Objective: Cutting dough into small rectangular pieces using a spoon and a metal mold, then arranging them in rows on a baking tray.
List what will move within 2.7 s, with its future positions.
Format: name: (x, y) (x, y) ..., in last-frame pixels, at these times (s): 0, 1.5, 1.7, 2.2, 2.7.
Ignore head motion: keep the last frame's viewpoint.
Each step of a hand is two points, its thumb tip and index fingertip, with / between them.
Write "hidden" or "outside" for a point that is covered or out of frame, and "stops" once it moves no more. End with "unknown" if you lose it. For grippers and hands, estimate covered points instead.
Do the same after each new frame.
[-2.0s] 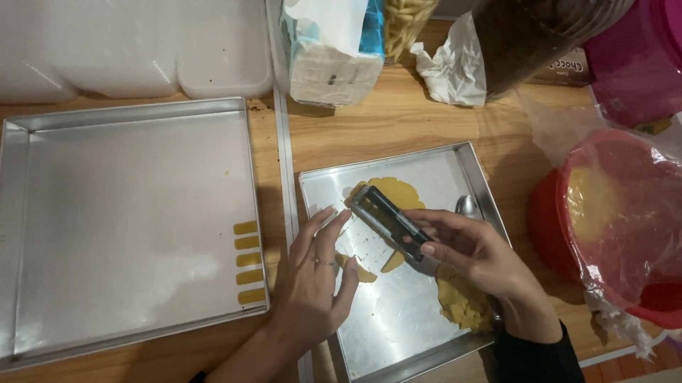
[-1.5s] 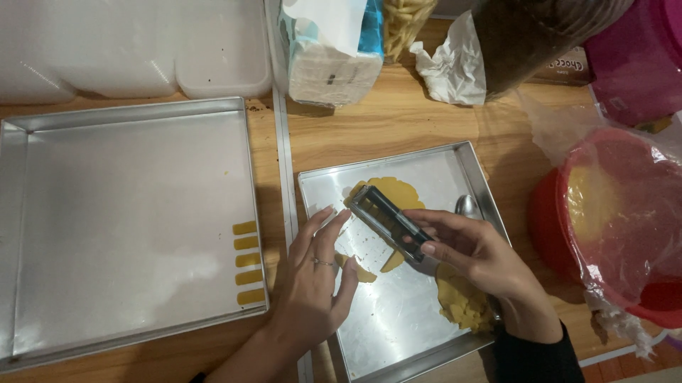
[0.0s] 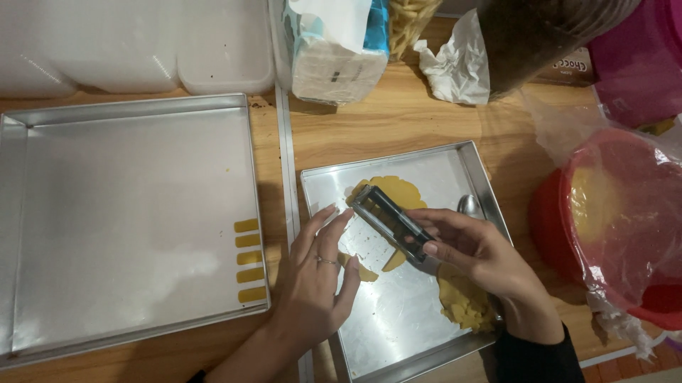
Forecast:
left hand: (351, 259)/(348, 214) (424, 164)/(442, 116) (422, 149)/(441, 105) (415, 144)/(428, 106) (409, 141)/(422, 109)
right hand: (425, 250)/(408, 213) (422, 245)/(415, 232) (421, 250)/(414, 235) stops

